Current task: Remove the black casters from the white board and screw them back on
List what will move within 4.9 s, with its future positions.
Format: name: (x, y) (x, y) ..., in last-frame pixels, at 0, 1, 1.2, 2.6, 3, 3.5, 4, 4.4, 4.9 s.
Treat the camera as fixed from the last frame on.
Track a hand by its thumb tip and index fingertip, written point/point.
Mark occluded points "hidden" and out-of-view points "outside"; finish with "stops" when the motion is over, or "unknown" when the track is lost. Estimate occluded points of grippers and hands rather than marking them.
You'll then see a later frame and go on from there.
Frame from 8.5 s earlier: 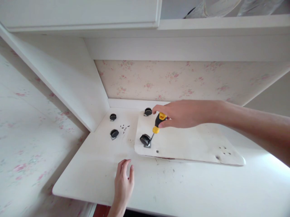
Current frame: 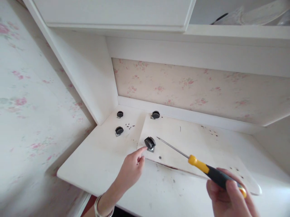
yellow and black screwdriver: (200, 165) (174, 128) (158, 124) (143, 126) (146, 126) (148, 130) (153, 129) (150, 128) (151, 129)
left hand: (143, 156)/(147, 148) (132, 145)/(138, 144) (128, 154)/(131, 154) (130, 164)/(129, 167) (132, 164)/(130, 167) (142, 141)/(139, 132) (155, 135)/(152, 129) (153, 132)/(149, 130) (153, 134)/(153, 129)
right hand: (227, 181)/(221, 172) (192, 117)/(190, 118) (163, 113)/(167, 115) (139, 118)/(145, 118) (139, 120)/(149, 116) (141, 123)/(151, 120) (148, 118)/(154, 118) (146, 121)/(153, 119) (148, 122)/(156, 121)

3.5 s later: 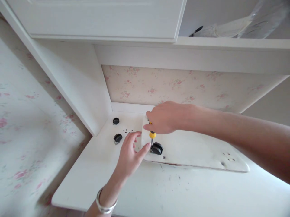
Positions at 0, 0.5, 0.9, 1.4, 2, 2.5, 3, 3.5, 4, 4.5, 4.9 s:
left hand: (148, 144)/(142, 135) (158, 136)/(154, 130) (156, 134)/(152, 132) (157, 135)/(155, 130) (157, 135)/(155, 131) (157, 136)/(153, 132) (159, 137)/(156, 132) (158, 135)/(155, 131) (159, 137)/(156, 131) (159, 137)/(156, 136) (159, 137)/(157, 135)
right hand: (145, 126)/(153, 122) (151, 121)/(156, 120) (150, 124)/(155, 121) (152, 125)/(158, 122) (153, 128)/(155, 123) (153, 132)/(152, 124) (152, 128)/(160, 123) (154, 131)/(154, 123) (152, 127)/(160, 122) (151, 131)/(154, 121) (152, 130)/(156, 125)

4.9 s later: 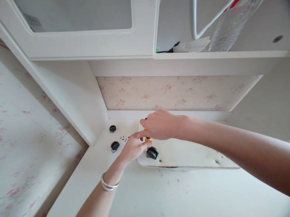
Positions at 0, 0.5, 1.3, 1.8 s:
left hand: (152, 141)/(150, 139) (151, 141)/(145, 140) (139, 150)/(139, 148) (111, 156)/(112, 154)
right hand: (143, 134)/(147, 130) (143, 134)/(148, 129) (151, 138)/(147, 133) (164, 130)/(149, 138)

